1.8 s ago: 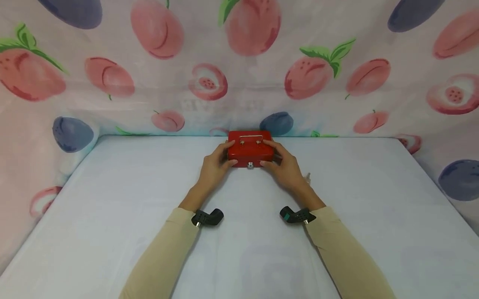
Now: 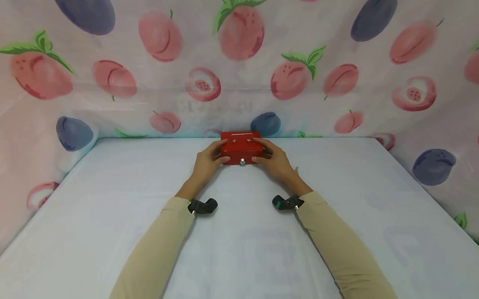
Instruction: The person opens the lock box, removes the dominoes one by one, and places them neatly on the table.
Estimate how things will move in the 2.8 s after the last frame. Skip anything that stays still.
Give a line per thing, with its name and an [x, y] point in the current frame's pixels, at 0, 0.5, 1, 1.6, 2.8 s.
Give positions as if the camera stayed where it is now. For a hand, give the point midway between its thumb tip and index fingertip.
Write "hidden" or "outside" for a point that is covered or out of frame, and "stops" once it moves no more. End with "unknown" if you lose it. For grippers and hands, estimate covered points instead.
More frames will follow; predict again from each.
red metal lock box: [242, 148] [242, 152] [241, 159] [239, 163] [240, 168]
left hand: [230, 149] [230, 151] [228, 159] [225, 165] [225, 171]
right hand: [254, 149] [255, 151] [254, 158] [255, 165] [257, 172]

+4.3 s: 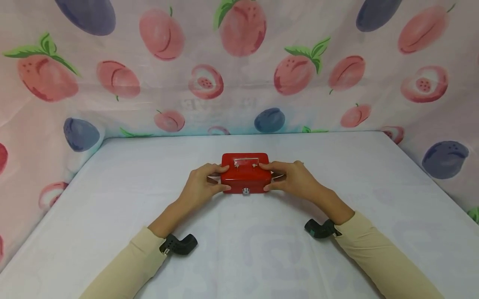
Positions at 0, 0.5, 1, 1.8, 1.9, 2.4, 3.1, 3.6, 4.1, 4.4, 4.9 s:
red metal lock box: [245, 173] [246, 174] [246, 174] [247, 173] [246, 173] [246, 173] [246, 170] [246, 166] [246, 161] stops
left hand: [230, 176] [230, 178] [230, 178] [231, 176] [231, 176] [229, 174] [229, 168] [228, 161] [227, 155] [227, 154] [230, 158]
right hand: [264, 177] [265, 178] [268, 178] [264, 175] [264, 175] [264, 173] [265, 168] [265, 161] [265, 154] stops

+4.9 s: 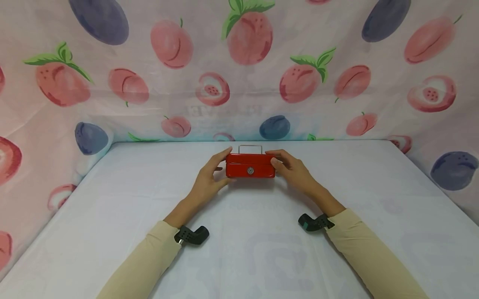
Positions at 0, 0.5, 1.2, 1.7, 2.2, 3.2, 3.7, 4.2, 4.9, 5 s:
right hand: [270, 158] [269, 156] [268, 159] [269, 158] [273, 155] [302, 170] [306, 176] [307, 177] [307, 166] [307, 164]

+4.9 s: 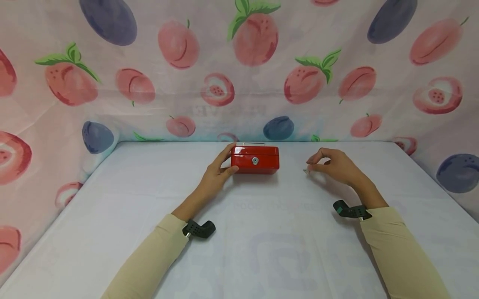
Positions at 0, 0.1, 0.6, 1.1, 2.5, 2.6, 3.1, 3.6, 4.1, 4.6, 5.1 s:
small silver keys on a ring: [308, 169] [308, 166] [308, 160] [308, 153] [303, 145] [303, 146] [302, 156] [297, 163] [287, 166] [269, 161] [267, 162]
right hand: [311, 167] [311, 165] [308, 158] [306, 152] [298, 143] [299, 146] [297, 151] [293, 156] [281, 158] [265, 154] [265, 152]

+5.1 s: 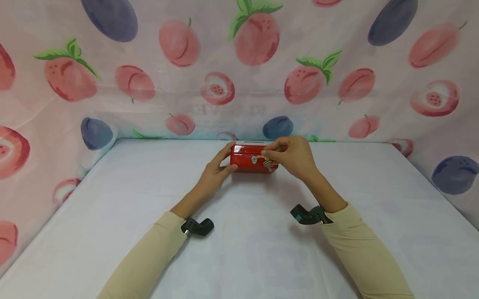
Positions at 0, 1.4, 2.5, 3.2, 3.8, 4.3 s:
small silver keys on a ring: [266, 161] [259, 161] stops
right hand: [265, 152] [255, 153] [255, 160] stops

